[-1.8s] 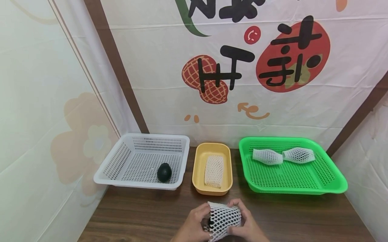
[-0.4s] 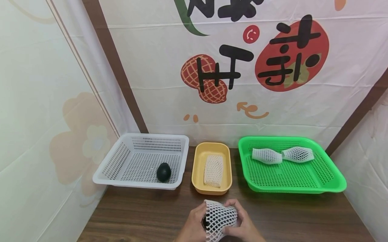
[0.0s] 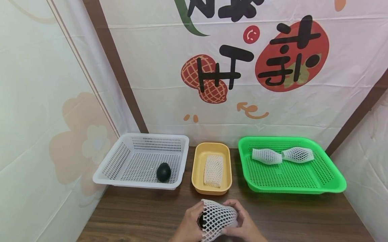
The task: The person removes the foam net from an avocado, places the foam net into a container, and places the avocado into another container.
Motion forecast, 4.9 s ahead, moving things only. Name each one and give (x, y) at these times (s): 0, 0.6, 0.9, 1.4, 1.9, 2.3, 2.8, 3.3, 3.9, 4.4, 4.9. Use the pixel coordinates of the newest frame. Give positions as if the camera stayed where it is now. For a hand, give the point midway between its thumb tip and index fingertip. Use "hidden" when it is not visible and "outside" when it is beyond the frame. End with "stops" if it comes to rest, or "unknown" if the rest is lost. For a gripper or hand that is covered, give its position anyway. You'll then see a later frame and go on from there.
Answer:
dark green avocado: (212, 220) (208, 219) (207, 219) (203, 220) (200, 220) (200, 219) (196, 215) (190, 210) (186, 204) (181, 199) (176, 192)
white foam net: (218, 218) (215, 219) (216, 219) (218, 221) (219, 221) (219, 220) (220, 216) (222, 209) (219, 193) (218, 177) (217, 174)
left hand: (207, 221) (203, 219) (202, 218) (197, 219) (197, 218) (196, 217) (192, 214) (184, 209) (180, 202) (175, 196) (170, 189)
right hand: (217, 215) (224, 215) (224, 215) (226, 216) (228, 217) (228, 215) (229, 212) (232, 206) (231, 189) (228, 182) (227, 179)

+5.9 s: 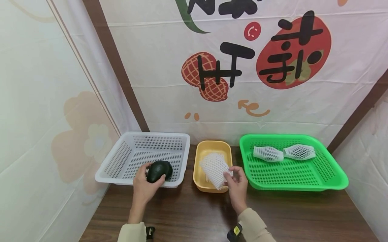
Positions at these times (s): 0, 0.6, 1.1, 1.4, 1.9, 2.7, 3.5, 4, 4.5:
dark green avocado: (157, 171) (154, 166) (154, 164) (155, 165) (152, 167) (154, 171) stops
right hand: (221, 172) (216, 171) (211, 170) (210, 171) (212, 171) (210, 176) (203, 169) (205, 167) (206, 166)

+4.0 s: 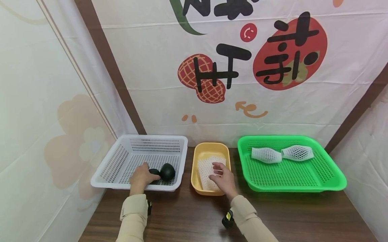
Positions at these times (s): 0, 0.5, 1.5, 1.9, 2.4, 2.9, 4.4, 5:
left hand: (146, 171) (147, 169) (161, 184) (161, 187) stops
right hand: (203, 169) (204, 168) (213, 162) (220, 159) (232, 157) (244, 154) (264, 150) (266, 149)

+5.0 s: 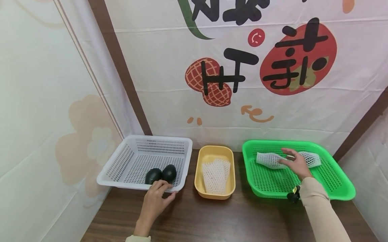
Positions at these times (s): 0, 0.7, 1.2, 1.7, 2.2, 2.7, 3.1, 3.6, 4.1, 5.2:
right hand: (272, 154) (273, 150) (269, 155) (272, 157) (269, 159) (264, 159) (265, 159) (267, 156) (268, 154) (269, 152)

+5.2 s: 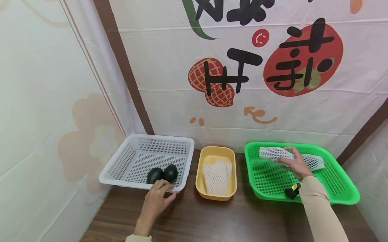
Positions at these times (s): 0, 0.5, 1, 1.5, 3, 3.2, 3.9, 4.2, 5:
avocado wrapped in white foam net: (276, 155) (276, 155) (275, 156) (274, 158) (272, 164) (271, 166) (267, 170) (265, 170) (261, 176)
right hand: (271, 154) (271, 154) (270, 155) (270, 158) (268, 165) (267, 166) (263, 170) (262, 171) (258, 177)

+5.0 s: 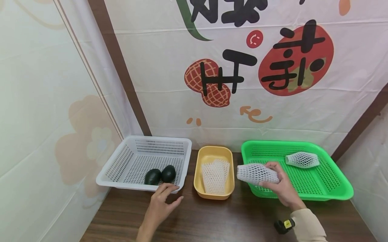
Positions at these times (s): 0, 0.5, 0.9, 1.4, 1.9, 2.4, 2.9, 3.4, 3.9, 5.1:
avocado wrapped in white foam net: (258, 174) (255, 178) (253, 180) (251, 183) (249, 187) (246, 191) (243, 195) (241, 196) (240, 200) (232, 212)
left hand: (172, 192) (174, 193) (175, 195) (176, 195) (177, 196) (180, 199) (184, 201) (186, 205) (190, 208) (197, 213)
right hand: (255, 175) (252, 179) (251, 181) (249, 183) (246, 187) (244, 192) (241, 196) (239, 197) (238, 201) (230, 211)

